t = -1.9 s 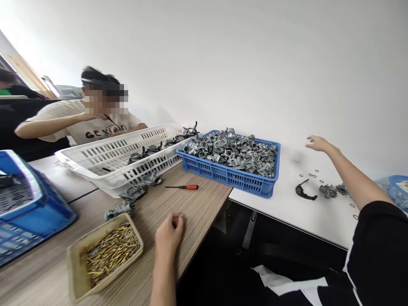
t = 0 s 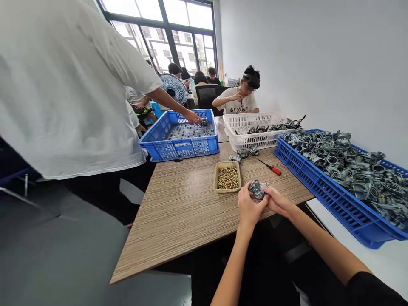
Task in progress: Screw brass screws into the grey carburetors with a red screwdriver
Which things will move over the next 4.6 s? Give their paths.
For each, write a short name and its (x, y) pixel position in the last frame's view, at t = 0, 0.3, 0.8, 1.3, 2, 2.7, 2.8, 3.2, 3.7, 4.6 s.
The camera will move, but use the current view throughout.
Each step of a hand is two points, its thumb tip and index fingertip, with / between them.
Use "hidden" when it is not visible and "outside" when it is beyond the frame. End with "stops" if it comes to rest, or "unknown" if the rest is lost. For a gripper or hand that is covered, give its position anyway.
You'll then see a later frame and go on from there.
left hand: (265, 194)/(253, 182) (262, 198)/(253, 184) (261, 197)/(249, 183) (232, 179)/(234, 177) (231, 178)/(232, 180) (231, 179)/(232, 180) (232, 178)/(232, 179) (232, 177)/(232, 179) (231, 179)/(233, 181) (252, 188)/(252, 190)
right hand: (262, 187)/(256, 185) (269, 180)/(267, 177) (273, 171)/(272, 169) stops

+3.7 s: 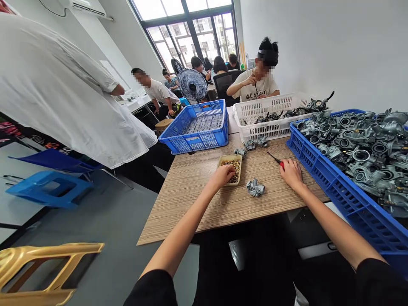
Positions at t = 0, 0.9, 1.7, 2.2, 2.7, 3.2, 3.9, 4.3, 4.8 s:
red-handled screwdriver: (278, 161) (278, 161) (278, 161) (293, 172) (287, 195) (281, 194) (279, 193) (276, 191) (275, 189)
grey carburetor: (256, 188) (256, 188) (258, 188) (266, 180) stops
brass screw: hidden (251, 184) (254, 186) (260, 185) (266, 185) (266, 185) (265, 185) (265, 184) hidden
left hand: (232, 172)/(235, 174) (249, 185)/(249, 187) (256, 190)/(254, 190) (264, 185)/(264, 183) stops
right hand: (281, 165)/(281, 164) (281, 166)/(281, 164) (282, 165)/(281, 164) (295, 177)/(295, 173) (291, 199)/(289, 194) (290, 200)/(283, 192) (287, 199)/(291, 198) (282, 196)/(285, 189) (282, 194)/(285, 188)

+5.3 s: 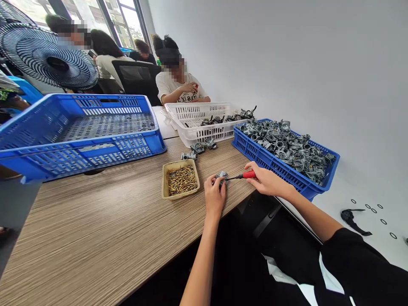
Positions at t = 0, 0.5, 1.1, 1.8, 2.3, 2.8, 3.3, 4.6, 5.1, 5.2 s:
red-handled screwdriver: (242, 176) (242, 176) (241, 176) (241, 174) (240, 173) (241, 174) (241, 173) (243, 175) (242, 167) (239, 167)
right hand: (246, 179)/(247, 172) (246, 178)/(249, 173) (245, 178)/(248, 173) (246, 176)/(247, 171) (246, 175)/(249, 171) (246, 176)/(246, 170) (246, 173)/(250, 171) (246, 176)/(249, 174) (246, 165)/(248, 167) (244, 166)/(245, 168)

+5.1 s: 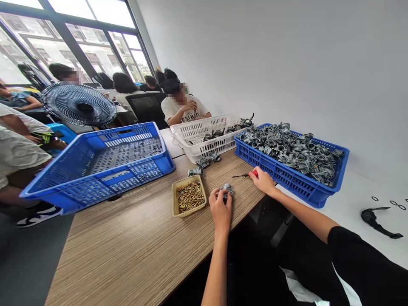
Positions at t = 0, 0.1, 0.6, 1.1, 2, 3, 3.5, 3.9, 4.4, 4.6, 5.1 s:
red-handled screwdriver: (246, 175) (244, 175) (233, 176) stops
grey carburetor: (227, 190) (227, 190) (227, 192) (223, 197) (249, 171) (361, 204) outside stops
left hand: (228, 192)/(228, 191) (228, 193)/(228, 192) (220, 193)/(220, 190) (206, 200)/(210, 196) (210, 197)/(213, 194) (214, 195)/(216, 192) stops
right hand: (250, 172)/(253, 174) (248, 174)/(250, 175) (233, 182)/(233, 177) (217, 207)/(214, 190) (239, 179)/(238, 159) unknown

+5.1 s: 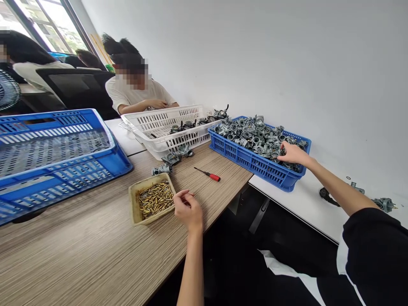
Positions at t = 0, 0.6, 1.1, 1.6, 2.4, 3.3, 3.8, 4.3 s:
grey carburetor: (282, 152) (285, 138) (298, 139) (345, 163) (384, 193) (369, 193) hidden hidden
right hand: (278, 157)/(281, 150) (270, 142)/(280, 140) (286, 138)/(296, 137) (340, 159)/(349, 160) (366, 179)/(370, 180) (355, 187)/(355, 181) (307, 137)/(309, 137) unknown

